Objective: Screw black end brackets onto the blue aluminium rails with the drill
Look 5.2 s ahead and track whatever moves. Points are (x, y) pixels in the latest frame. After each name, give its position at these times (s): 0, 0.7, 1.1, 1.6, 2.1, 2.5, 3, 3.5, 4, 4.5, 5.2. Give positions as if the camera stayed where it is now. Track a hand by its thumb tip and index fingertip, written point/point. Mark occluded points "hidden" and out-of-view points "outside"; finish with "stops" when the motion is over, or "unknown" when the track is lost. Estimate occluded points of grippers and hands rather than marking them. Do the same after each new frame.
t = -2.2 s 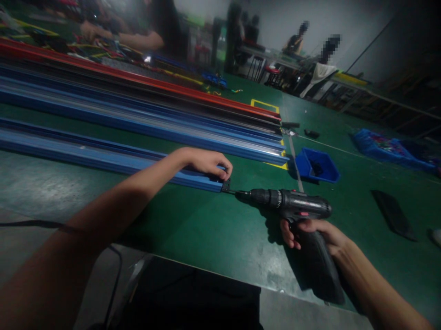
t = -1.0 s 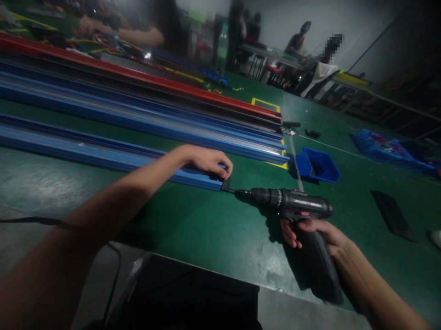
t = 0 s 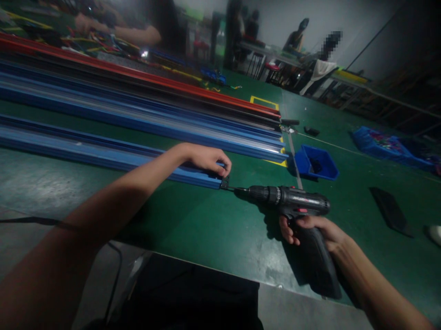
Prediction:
black cordless drill: (298, 210) (299, 210) (300, 210) (300, 210) (300, 211) (301, 210) (326, 209) (355, 196) (341, 199) (327, 206) (309, 210)
small screw: hidden hidden hidden hidden hidden hidden hidden (264, 186) (263, 184) (251, 177) (231, 164)
left hand: (225, 177)/(223, 179) (224, 177)/(223, 179) (224, 177)/(223, 178) (224, 176)/(223, 179) (224, 177)/(222, 179) (226, 177)/(225, 178) (232, 168)/(232, 161) (257, 181)/(246, 177) (263, 186)/(257, 185) (247, 160)/(240, 165) (233, 155)/(224, 166)
right hand: (300, 224)/(285, 226) (298, 224)/(288, 224) (299, 224)/(289, 225) (299, 224)/(288, 224) (299, 224)/(286, 224) (298, 223)/(286, 226) (327, 226)/(302, 218) (356, 202)/(342, 186) (335, 210)/(323, 195) (323, 224)/(305, 211) (309, 231)/(290, 220)

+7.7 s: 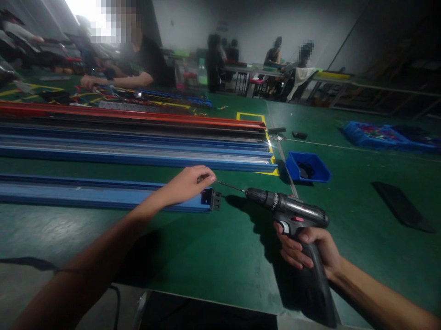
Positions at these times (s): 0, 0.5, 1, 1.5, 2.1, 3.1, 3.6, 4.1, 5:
black cordless drill: (298, 219) (302, 220) (297, 219) (293, 216) (293, 216) (292, 210) (290, 203) (288, 197) (287, 198)
right hand: (301, 239)/(281, 230) (304, 240)/(283, 230) (298, 238)/(279, 230) (295, 234)/(277, 228) (295, 235)/(277, 228) (295, 224)/(278, 221) (296, 219)/(278, 217) (290, 210)/(279, 212) (288, 209)/(280, 214)

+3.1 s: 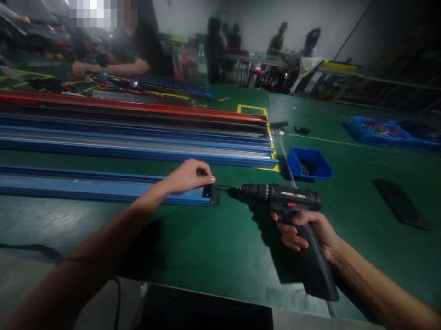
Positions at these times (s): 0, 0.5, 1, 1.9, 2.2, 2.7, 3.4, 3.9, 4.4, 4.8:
black cordless drill: (292, 207) (290, 201) (288, 194) stops
right hand: (294, 221)/(277, 218) (296, 216)/(277, 214) (290, 207)/(279, 209) stops

